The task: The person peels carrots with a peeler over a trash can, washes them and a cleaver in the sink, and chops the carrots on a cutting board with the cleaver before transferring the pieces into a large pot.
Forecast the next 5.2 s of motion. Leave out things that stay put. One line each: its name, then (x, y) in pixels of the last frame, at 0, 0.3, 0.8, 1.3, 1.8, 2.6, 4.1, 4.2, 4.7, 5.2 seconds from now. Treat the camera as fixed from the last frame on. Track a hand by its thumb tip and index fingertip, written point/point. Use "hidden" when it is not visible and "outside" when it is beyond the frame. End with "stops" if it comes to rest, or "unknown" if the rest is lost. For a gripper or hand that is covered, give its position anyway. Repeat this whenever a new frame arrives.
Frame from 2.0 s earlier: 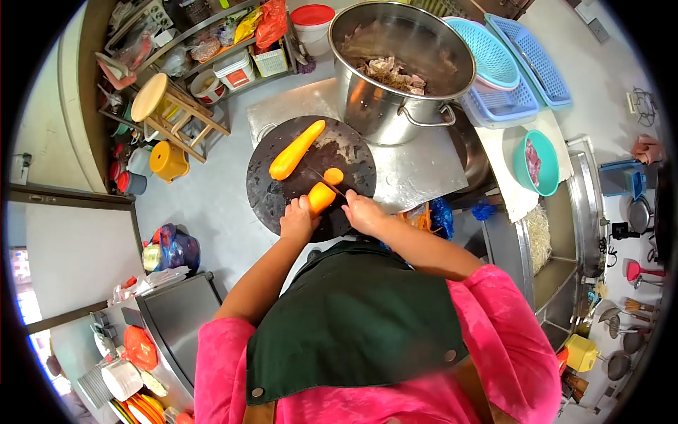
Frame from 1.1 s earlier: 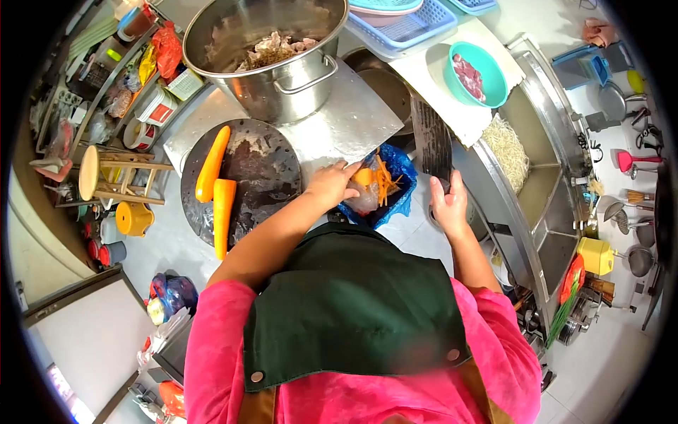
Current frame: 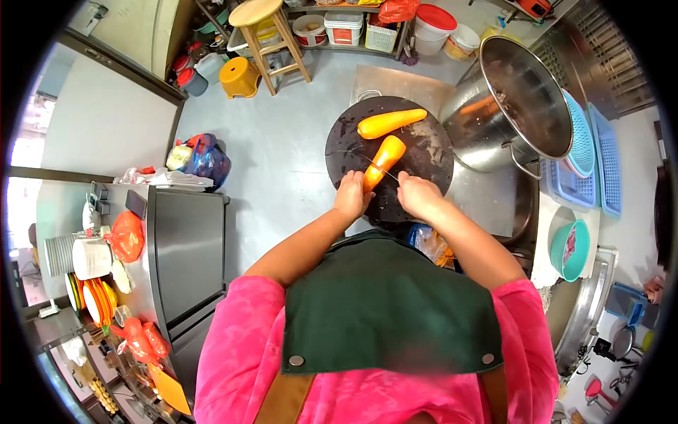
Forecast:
cleaver with black handle: (379, 169) (383, 167) (413, 189) (401, 188) (443, 196) (520, 240) (387, 170) (388, 170) (381, 173) (393, 169)
peeled carrot: (382, 163) (387, 161) (403, 149) stops
narrow carrot section: hidden hidden (363, 187) (369, 185) (364, 168) (376, 167) (375, 175) (374, 175) (375, 171) (366, 172)
left hand: (371, 195)/(364, 181) (374, 190)/(368, 168) (360, 185)/(342, 180) (364, 188)/(347, 186) (381, 185)/(385, 173) (376, 173)/(376, 155) (371, 178)/(370, 176) (370, 177)/(368, 177) (368, 179)/(365, 176) (348, 162)/(343, 160)
right hand: (405, 191)/(408, 188) (400, 192)/(408, 188) (420, 221)/(427, 214) (405, 216)/(413, 213) (449, 225)/(458, 223) (509, 264)/(513, 262) (412, 196)/(414, 191) (412, 197)/(413, 191) (399, 197)/(401, 194) (409, 190)/(414, 185)

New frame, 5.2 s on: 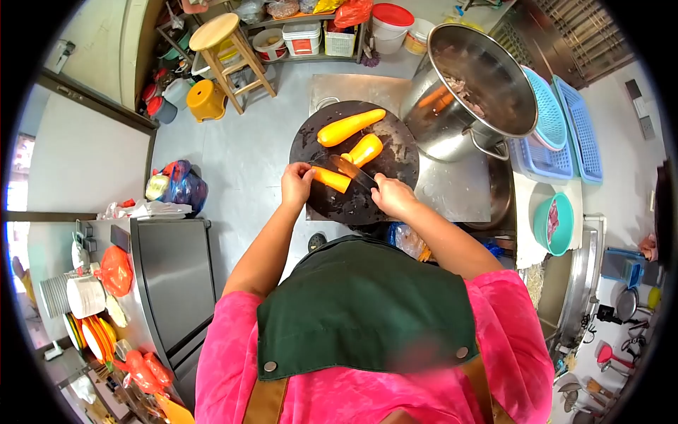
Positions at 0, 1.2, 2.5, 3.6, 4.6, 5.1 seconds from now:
cleaver with black handle: (355, 173) (341, 161) (364, 175) (362, 185) (360, 192) (363, 213)
narrow carrot section: (331, 179) (334, 170) (356, 191) (360, 189) (363, 186) (368, 171)
left hand: (312, 172)/(307, 171) (323, 179)/(327, 161) (347, 213)/(342, 200) (348, 212)/(342, 204) (350, 205)/(343, 203) (328, 169)/(325, 156)
right hand: (373, 192)/(378, 186) (361, 178)/(367, 175) (384, 193)/(390, 191) (381, 201)/(387, 200) (381, 211)/(384, 209) (385, 224)/(390, 221)

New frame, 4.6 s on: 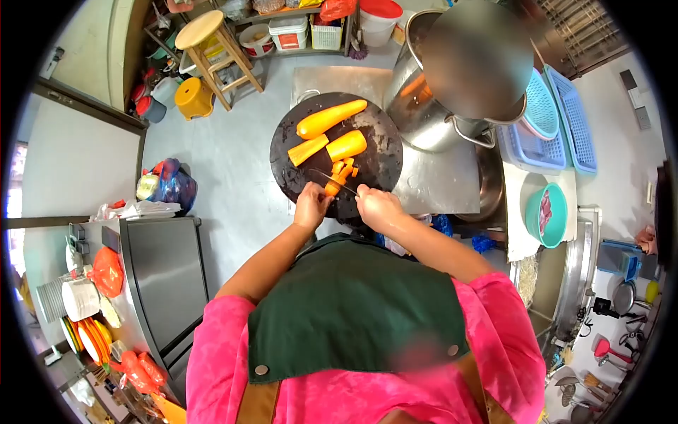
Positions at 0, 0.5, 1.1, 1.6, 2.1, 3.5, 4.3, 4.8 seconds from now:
cleaver with black handle: (339, 184) (344, 206) (334, 175) (315, 169) (323, 155) (300, 162) (385, 155) (390, 175)
narrow carrot section: (338, 178) (340, 162) (340, 162) (340, 162) (340, 162) (340, 162) (340, 162) (355, 159)
left hand: (331, 199)/(323, 196) (307, 163)/(304, 149) (301, 185)/(303, 171) (305, 181)/(308, 175) (305, 178)/(310, 162) (306, 196)/(300, 189) (328, 172)/(324, 154) (332, 183)/(334, 157)
right hand: (362, 204)/(365, 201) (365, 217)/(372, 214) (358, 194)/(364, 190) (342, 186)/(342, 181) (343, 174)/(349, 172) (316, 181)/(322, 176) (390, 177)/(396, 175) (395, 189)/(393, 190)

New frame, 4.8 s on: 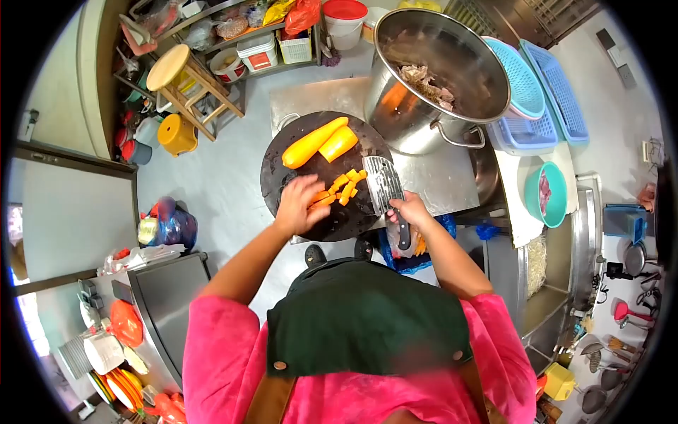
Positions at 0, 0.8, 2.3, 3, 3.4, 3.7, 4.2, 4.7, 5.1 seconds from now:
cleaver with black handle: (383, 188) (344, 197) (401, 183) (355, 196) (502, 147) (484, 178) (366, 189) (341, 186) (331, 186)
peeled carrot: (338, 143) (338, 143) (338, 143) (338, 143) (338, 143) (345, 140) (333, 190) stops
narrow carrot section: (345, 187) (334, 183) (426, 86) stops
left hand: (327, 209)/(324, 183) (348, 197)/(341, 180) (338, 182)/(336, 163) (332, 180)/(330, 167) (389, 79)/(379, 69) (345, 155)/(348, 132) (331, 207)/(334, 189) (331, 209)/(333, 204) (331, 208)/(336, 197)
right hand: (391, 201)/(390, 202) (339, 216)/(335, 210) (422, 206)/(421, 191) (371, 216)/(370, 201) (496, 191)/(504, 178) (484, 215)/(488, 203) (387, 208)/(393, 203) (369, 197)/(375, 192) (368, 196)/(368, 193)

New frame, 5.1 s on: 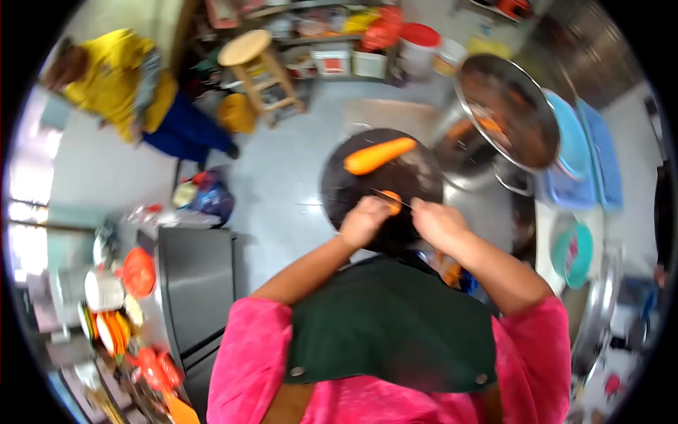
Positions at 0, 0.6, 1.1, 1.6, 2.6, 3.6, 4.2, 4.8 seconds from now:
cleaver with black handle: (392, 198) (383, 202) (391, 194) (372, 202) (357, 206) (359, 186) (355, 195) (347, 206)
peeled carrot: (390, 202) (390, 202) (367, 206) stops
left hand: (384, 219)/(391, 210) (385, 217)/(391, 211) (357, 203)/(349, 198) (357, 214)/(360, 208) (354, 216)/(357, 212) (358, 223)/(352, 213) (361, 223)/(351, 214) (359, 226)/(349, 220)
right hand: (423, 216)/(423, 213) (408, 216)/(410, 215) (412, 213)/(416, 210) (393, 212)/(395, 211) (381, 220)/(382, 217) (382, 205)/(386, 202) (371, 213)/(376, 206) (369, 224)/(373, 221)

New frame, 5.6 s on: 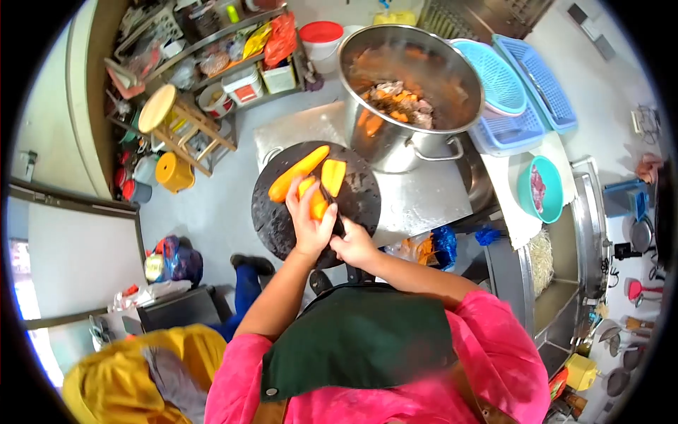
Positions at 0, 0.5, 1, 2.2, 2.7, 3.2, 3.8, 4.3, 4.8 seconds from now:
cleaver with black handle: (333, 212) (510, 182) (415, 204) (292, 236) (290, 239) (302, 213) (290, 217) (286, 228) (316, 206)
peeled carrot: (315, 199) (400, 95) stops
left hand: (332, 203)/(322, 186) (337, 130)/(337, 132) (323, 223)/(320, 199) (298, 253)/(296, 247) (300, 251)/(298, 244) (306, 247)/(292, 235) (301, 250)/(292, 245) (303, 252)/(292, 249) (308, 250)/(292, 235)
right hand: (331, 236)/(332, 222) (497, 214)/(499, 207) (423, 236)/(427, 229) (317, 243)/(317, 237) (313, 242)/(317, 237) (328, 229)/(333, 222) (311, 224)/(314, 219) (304, 237)/(309, 232) (333, 229)/(340, 223)

